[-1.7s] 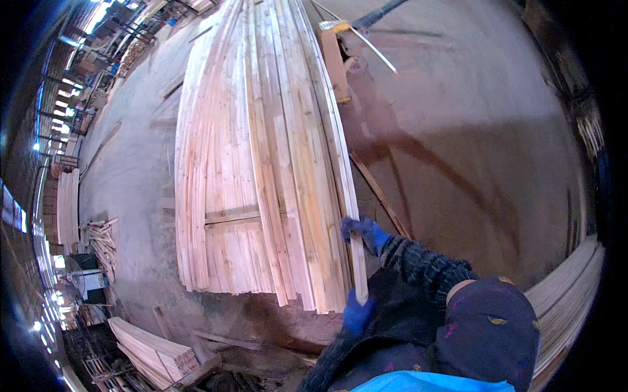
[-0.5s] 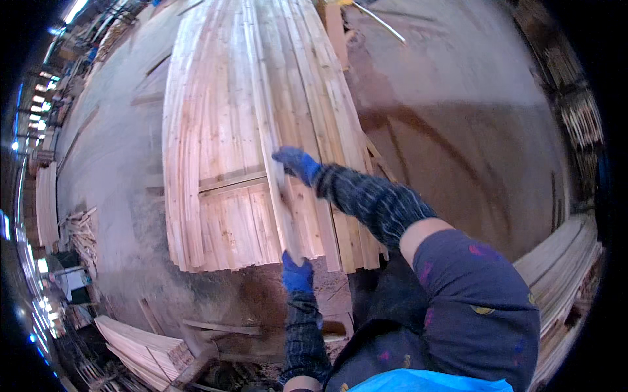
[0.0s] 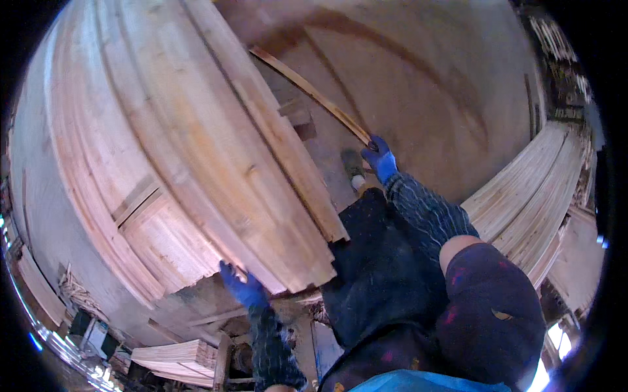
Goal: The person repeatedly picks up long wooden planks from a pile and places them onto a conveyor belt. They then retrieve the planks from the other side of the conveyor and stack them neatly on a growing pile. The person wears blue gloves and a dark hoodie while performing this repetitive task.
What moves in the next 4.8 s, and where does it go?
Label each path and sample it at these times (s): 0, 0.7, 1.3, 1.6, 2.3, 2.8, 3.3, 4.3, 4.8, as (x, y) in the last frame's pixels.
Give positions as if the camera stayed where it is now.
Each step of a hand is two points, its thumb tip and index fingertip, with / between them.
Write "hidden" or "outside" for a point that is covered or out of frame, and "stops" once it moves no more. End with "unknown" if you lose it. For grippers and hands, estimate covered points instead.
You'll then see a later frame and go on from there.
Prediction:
short flat wooden slat: (312, 93) (306, 103) outside (108, 63) (189, 6) (193, 3) (128, 82) (176, 162) (211, 212)
thin pale wooden strip: hidden hidden hidden hidden hidden hidden hidden (89, 54) (116, 84)
left hand: (243, 265)/(221, 260) (283, 244)/(234, 240) (335, 163)/(251, 150) (203, 140)/(177, 157) (289, 41)/(248, 67) (300, 29)/(260, 59) (242, 122)/(211, 163) (224, 225)/(205, 228) (244, 264)/(230, 275)
right hand: (365, 150)/(372, 138) (361, 137)/(363, 132) (360, 110)/(348, 105) (304, 10)/outside outside outside unknown

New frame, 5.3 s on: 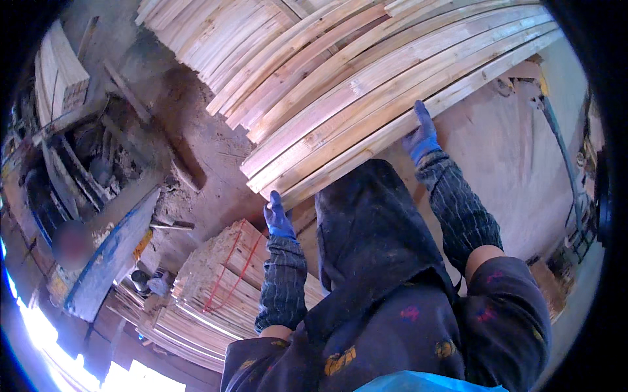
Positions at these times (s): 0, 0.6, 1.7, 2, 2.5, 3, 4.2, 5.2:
bundle of long wooden planks: (432, 106) (434, 140) (285, 271) (168, 258) (59, 120) (32, 122) hidden (42, 84)
left hand: (273, 195)/(275, 195) (285, 191)/(282, 189) (220, 288)/(208, 254) (160, 270)/(147, 238) (67, 200)/(43, 169) (60, 171)/(47, 160) (67, 149)/(60, 133) (65, 128)/(55, 106)
right hand: (418, 103)/(411, 102) (421, 107)/(408, 103) (478, 120)/(449, 91) (437, 112)/(401, 79) unknown

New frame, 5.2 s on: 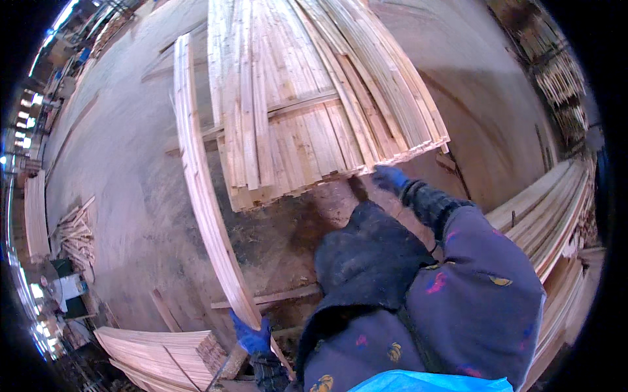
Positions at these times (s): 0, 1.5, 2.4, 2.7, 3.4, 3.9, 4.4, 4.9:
bundle of long wooden planks: hidden (401, 79) (401, 79) (401, 79) (392, 65) (382, 43) (358, 41) (341, 147)
left hand: (266, 320)/(230, 310) (298, 118)/(296, 104) (348, 107)/(338, 98) (375, 113)/(352, 104) (425, 112)/(407, 110) (414, 104)/(404, 111) (398, 259)/(385, 260) (375, 256)/(330, 263)
right hand: (375, 174)/(372, 175) (440, 123)/(434, 130) (445, 133)/(439, 138) (442, 132)/(437, 136) (433, 158)/(431, 163) (433, 132)/(424, 138) (350, 31)/(335, 43) (338, 100)/(320, 119)

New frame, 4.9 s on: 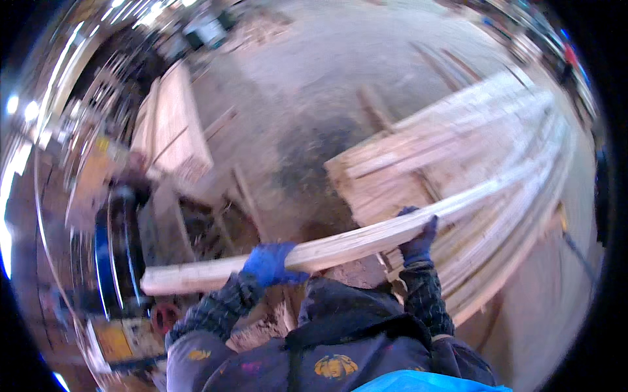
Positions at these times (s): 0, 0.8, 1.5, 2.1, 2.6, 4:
bundle of long wooden planks: (397, 231) (272, 188) (272, 202) (234, 212) (226, 213) (330, 175)
left hand: (309, 279)/(296, 246) (194, 256)/(185, 236) (265, 222)/(261, 198) (239, 234)/(232, 210) (239, 233)/(233, 211) (412, 247)/(420, 224)
right hand: (438, 218)/(418, 209) (400, 133)/(375, 124) (343, 182)/(326, 180) (319, 172)/(309, 168) (350, 163)/(330, 156) (432, 336)/(429, 337)

